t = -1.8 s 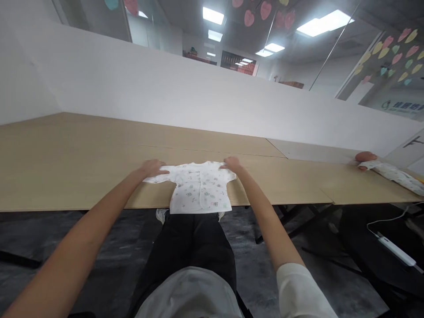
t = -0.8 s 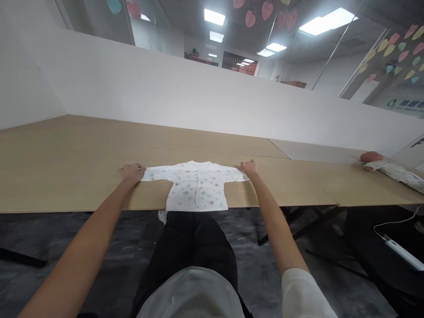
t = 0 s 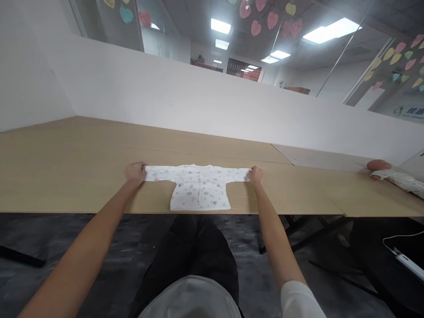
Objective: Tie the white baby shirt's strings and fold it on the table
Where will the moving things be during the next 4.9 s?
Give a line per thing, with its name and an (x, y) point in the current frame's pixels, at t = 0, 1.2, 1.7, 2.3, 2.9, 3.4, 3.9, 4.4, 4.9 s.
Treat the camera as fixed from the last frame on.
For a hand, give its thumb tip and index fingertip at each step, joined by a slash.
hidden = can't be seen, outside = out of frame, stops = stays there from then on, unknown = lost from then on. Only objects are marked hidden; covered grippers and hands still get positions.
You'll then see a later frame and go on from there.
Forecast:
left hand: (151, 166)/(148, 168) (200, 173)/(202, 169) (202, 173)/(204, 171) (201, 179)/(202, 180) (201, 179)/(202, 179) (202, 179)/(204, 179) (202, 178)/(203, 179) (203, 186)/(200, 189) (201, 188)/(201, 189)
right hand: (252, 172)/(251, 170) (206, 173)/(203, 173) (207, 172)/(203, 170) (208, 171)/(206, 169) (206, 180)/(201, 177) (205, 178)/(203, 175) (210, 178)/(207, 173) (208, 179)/(205, 175) (207, 189)/(202, 186)

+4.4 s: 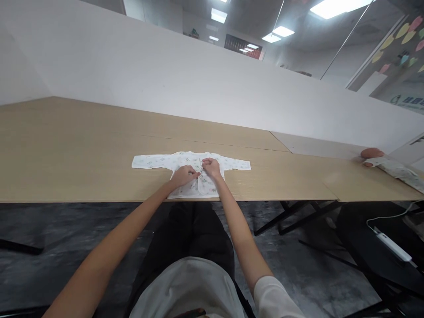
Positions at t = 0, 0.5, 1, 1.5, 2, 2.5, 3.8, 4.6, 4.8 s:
left hand: (199, 174)/(196, 177) (197, 176)/(197, 177) (199, 176)/(199, 177) (200, 178)/(201, 176) (197, 171)/(199, 171) (195, 160)/(197, 159) (199, 159)/(200, 159) (200, 162)/(201, 158) (202, 162)/(201, 157)
right hand: (205, 166)/(201, 162) (203, 177)/(198, 174) (205, 177)/(201, 173) (202, 177)/(199, 174) (210, 169)/(207, 167) (199, 160)/(200, 160) (202, 161)/(202, 154) stops

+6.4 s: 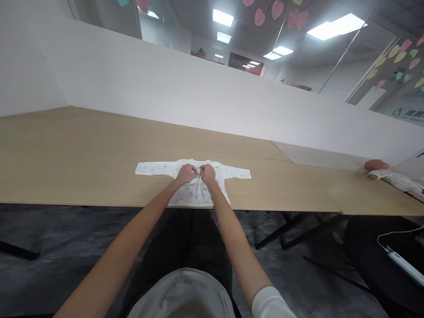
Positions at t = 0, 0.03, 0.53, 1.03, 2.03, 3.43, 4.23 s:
left hand: (195, 173)/(198, 173) (195, 173)/(197, 174) (201, 176)/(201, 174) (201, 175)/(200, 176) (201, 175)/(200, 177) (194, 181)/(196, 182) (199, 184)/(201, 184)
right hand: (204, 170)/(199, 169) (204, 170)/(199, 169) (202, 174)/(200, 170) (206, 174)/(204, 169) (204, 175)/(202, 170) (199, 180)/(198, 175) (206, 184)/(201, 177)

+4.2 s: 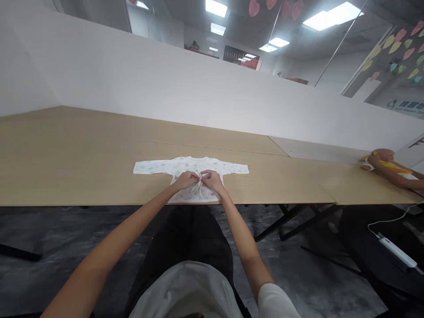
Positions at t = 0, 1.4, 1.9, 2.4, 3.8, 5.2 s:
white patterned baby shirt: (197, 179) (197, 179) (197, 180) (200, 156) (201, 176) (201, 174)
left hand: (198, 181)/(199, 181) (198, 182)/(202, 178) (171, 162)/(170, 161) (168, 136)/(164, 135) (152, 170)/(149, 170) (145, 169)/(144, 169)
right hand: (204, 181)/(200, 174) (204, 178)/(201, 179) (217, 164)/(219, 163) (231, 140)/(235, 142) unknown

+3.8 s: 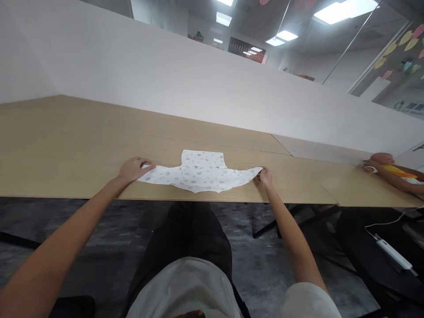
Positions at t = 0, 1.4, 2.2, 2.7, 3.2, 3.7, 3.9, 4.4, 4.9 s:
left hand: (153, 165)/(150, 164) (146, 164)/(144, 164) (149, 164)/(142, 165) (183, 146)/(181, 144) (194, 163)/(195, 161) (189, 176)/(192, 170) (188, 177)/(191, 170) (175, 187)/(180, 185) (177, 181)/(182, 181)

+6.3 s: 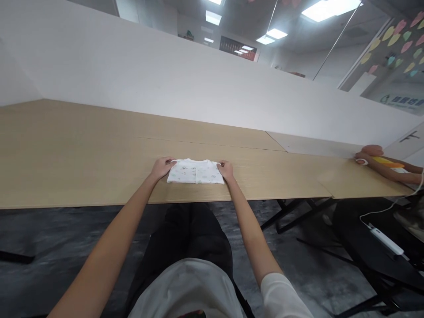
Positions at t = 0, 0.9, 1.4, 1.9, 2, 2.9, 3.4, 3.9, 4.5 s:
white patterned baby shirt: (195, 171) (195, 171) (198, 139) (193, 168) (194, 172) (194, 178) stops
left hand: (176, 163)/(177, 162) (176, 163)/(176, 163) (169, 116)/(168, 118) (174, 139)/(168, 139) (174, 150)/(168, 152) (154, 158)/(151, 159) (194, 162)/(194, 163) (194, 162)/(195, 164) (198, 163)/(198, 164)
right hand: (218, 165)/(217, 164) (218, 165)/(217, 164) (231, 123)/(231, 127) (221, 140)/(224, 143) (218, 149)/(222, 150) (240, 160)/(238, 158) (199, 162)/(197, 162) (201, 162)/(199, 162) (202, 162)/(199, 159)

